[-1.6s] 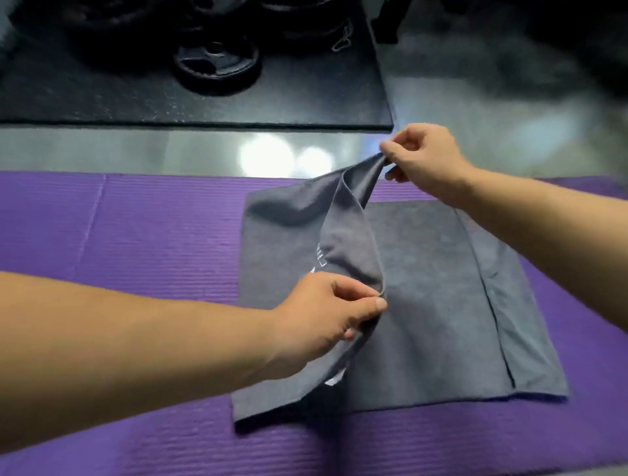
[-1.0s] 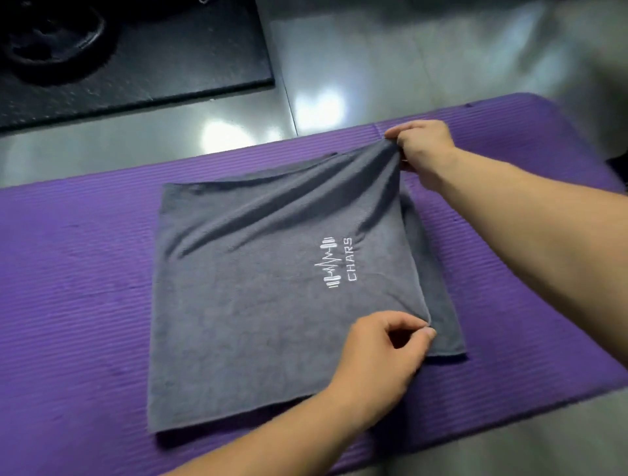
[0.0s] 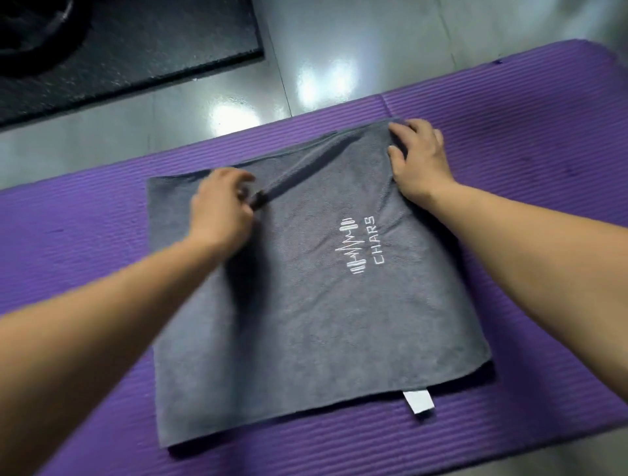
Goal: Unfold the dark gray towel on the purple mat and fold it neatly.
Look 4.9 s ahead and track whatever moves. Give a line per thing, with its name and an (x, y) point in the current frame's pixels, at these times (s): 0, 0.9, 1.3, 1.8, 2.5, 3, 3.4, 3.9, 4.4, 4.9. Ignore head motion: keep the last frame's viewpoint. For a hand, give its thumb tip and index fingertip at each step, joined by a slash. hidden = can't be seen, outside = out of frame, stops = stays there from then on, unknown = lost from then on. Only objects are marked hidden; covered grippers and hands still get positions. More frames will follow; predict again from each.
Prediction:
dark gray towel with white logo: (312, 275) (303, 271) (289, 273) (289, 273) (247, 288) (211, 289) (134, 280) (185, 256) (263, 237) (285, 230)
left hand: (239, 200)/(249, 183) (167, 186)/(153, 168) (257, 336)/(246, 295) (191, 376)/(173, 342) (171, 412)/(147, 410) (143, 422)/(127, 434) (68, 418)/(53, 424) (174, 386)/(174, 386) (334, 324)/(333, 324) (329, 305)/(325, 293)
right hand: (392, 149)/(393, 128) (376, 145)/(388, 123) (346, 227)/(355, 190) (354, 308)/(365, 267) (148, 184)/(145, 182) (131, 180)/(130, 177) (10, 177)/(7, 180) (132, 96)/(137, 93) (293, 111)/(276, 101) (294, 140)/(301, 100)

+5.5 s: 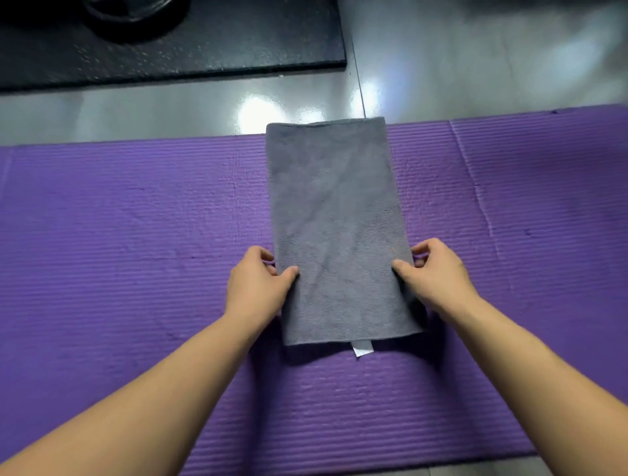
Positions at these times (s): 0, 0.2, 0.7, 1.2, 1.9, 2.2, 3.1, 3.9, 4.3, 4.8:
dark gray towel with white logo: (339, 228) (338, 229) (360, 272) (343, 255) (320, 238) (320, 238) (320, 238) (321, 233) (320, 229) (318, 207)
left hand: (298, 268)/(275, 264) (296, 272)/(277, 284) (305, 301)/(282, 294) (212, 258)/(209, 241) (282, 270)/(276, 237) (278, 269)/(252, 233) (272, 234)/(262, 224) (281, 295)/(274, 297) (268, 307)/(267, 295) (251, 183)/(241, 185)
right hand: (392, 262)/(409, 258) (389, 293)/(417, 300) (462, 264)/(464, 272) (447, 233)/(467, 212) (310, 273)/(309, 240) (384, 251)/(395, 218) (357, 233)/(362, 225) (385, 294)/(394, 278) (387, 272)/(397, 271) (378, 162)/(378, 163)

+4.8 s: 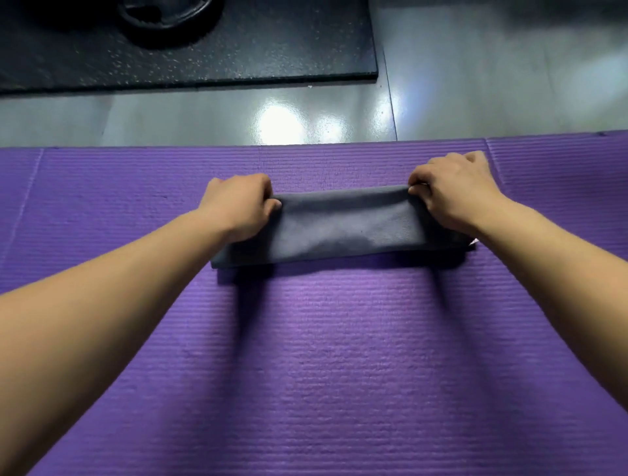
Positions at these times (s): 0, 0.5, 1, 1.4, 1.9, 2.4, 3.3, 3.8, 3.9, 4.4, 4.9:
dark gray towel with white logo: (343, 224) (343, 220) (340, 221) (340, 221) (340, 221) (341, 220) (374, 214) (380, 213) (380, 212) (378, 217) (365, 229)
left hand: (277, 198)/(266, 199) (278, 193)/(263, 191) (322, 230)/(324, 197) (261, 227)/(241, 197) (302, 236)/(289, 201) (248, 236)/(211, 221) (352, 268)/(339, 204) (346, 247)/(337, 204) (346, 240)/(336, 205) (333, 227)/(320, 228) (300, 225)/(313, 233)
right hand: (411, 182)/(410, 182) (401, 182)/(410, 185) (342, 232)/(350, 199) (341, 230)/(349, 197) (393, 219)/(405, 188) (352, 237)/(350, 202) (344, 195)/(364, 165) (360, 226)/(355, 201) (360, 226)/(357, 204) (362, 225)/(363, 198) (327, 235)/(330, 224)

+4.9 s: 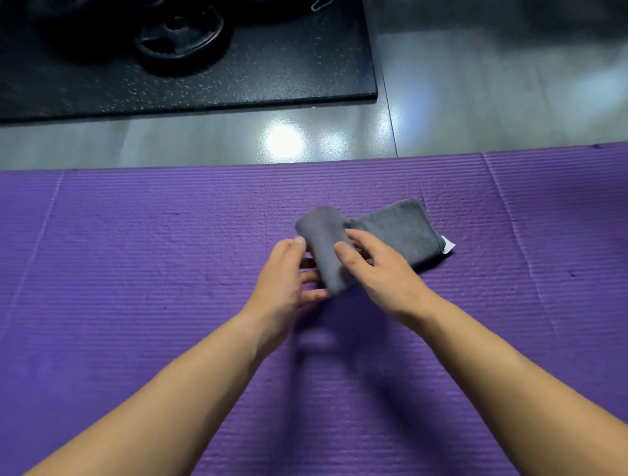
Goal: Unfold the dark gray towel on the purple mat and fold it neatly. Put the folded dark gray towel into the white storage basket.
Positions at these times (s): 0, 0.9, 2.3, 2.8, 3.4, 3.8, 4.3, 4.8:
dark gray towel with white logo: (368, 242) (385, 265) (161, 285) hidden hidden hidden outside outside
left hand: (306, 239)/(319, 246) (385, 252)/(345, 259) (126, 248)/(122, 281) unknown
right hand: (332, 248)/(334, 238) (393, 250)/(409, 258) (182, 291)/(178, 195) unknown

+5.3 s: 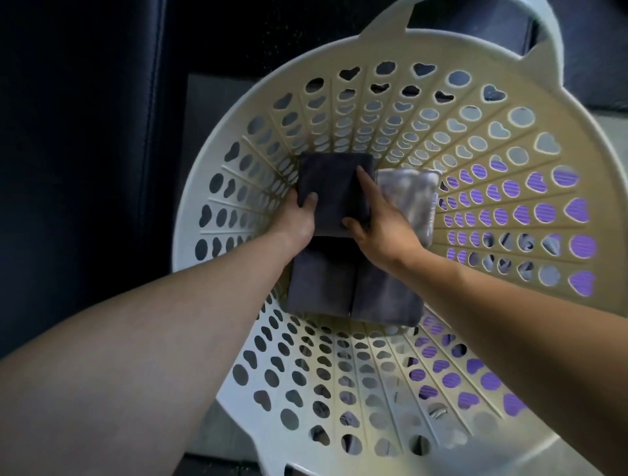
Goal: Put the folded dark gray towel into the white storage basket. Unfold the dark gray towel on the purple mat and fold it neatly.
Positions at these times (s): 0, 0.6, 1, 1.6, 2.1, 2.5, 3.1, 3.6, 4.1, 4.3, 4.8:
dark gray towel with white logo: (542, 279) (542, 279) (542, 279) (542, 279) (542, 279) (540, 301) outside outside outside outside outside
left hand: (314, 190)/(303, 187) (327, 209)/(308, 175) (450, 231)/(433, 191) outside (528, 304)/(488, 277) (547, 299)/(527, 305) outside outside outside outside outside
right hand: (347, 218)/(362, 165) (384, 240)/(387, 205) (577, 367)/(581, 312) outside (566, 341)/(565, 304) (548, 327)/(546, 298) outside outside outside outside outside

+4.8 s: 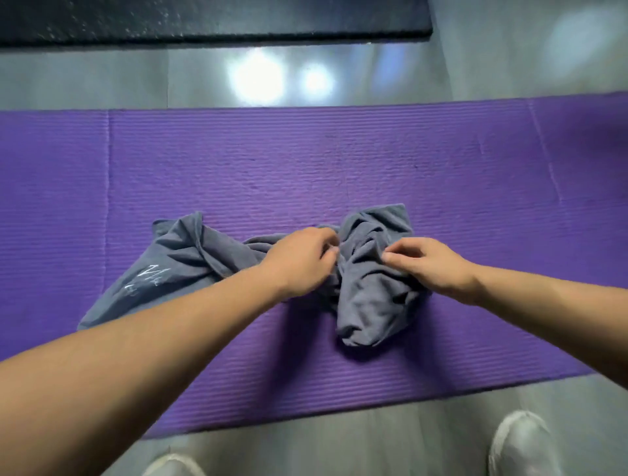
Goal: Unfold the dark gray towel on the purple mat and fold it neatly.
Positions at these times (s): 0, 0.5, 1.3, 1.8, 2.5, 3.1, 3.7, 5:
dark gray towel with white logo: (304, 275) (358, 267) (471, 254) (470, 238) (477, 243) (426, 233) (389, 224) (202, 243)
left hand: (335, 251)/(334, 249) (400, 205)/(381, 215) (518, 171)/(511, 168) (508, 158)/(506, 142) (522, 218)/(511, 178) (406, 200)/(402, 208) (263, 194)/(243, 191) (93, 207)/(100, 194)
right hand: (382, 260)/(385, 266) (416, 233)/(428, 238) (576, 230)/(546, 231) (541, 238)/(538, 247) (547, 285)/(560, 302) (437, 186)/(425, 165) (411, 186)/(416, 161) (87, 190)/(87, 172)

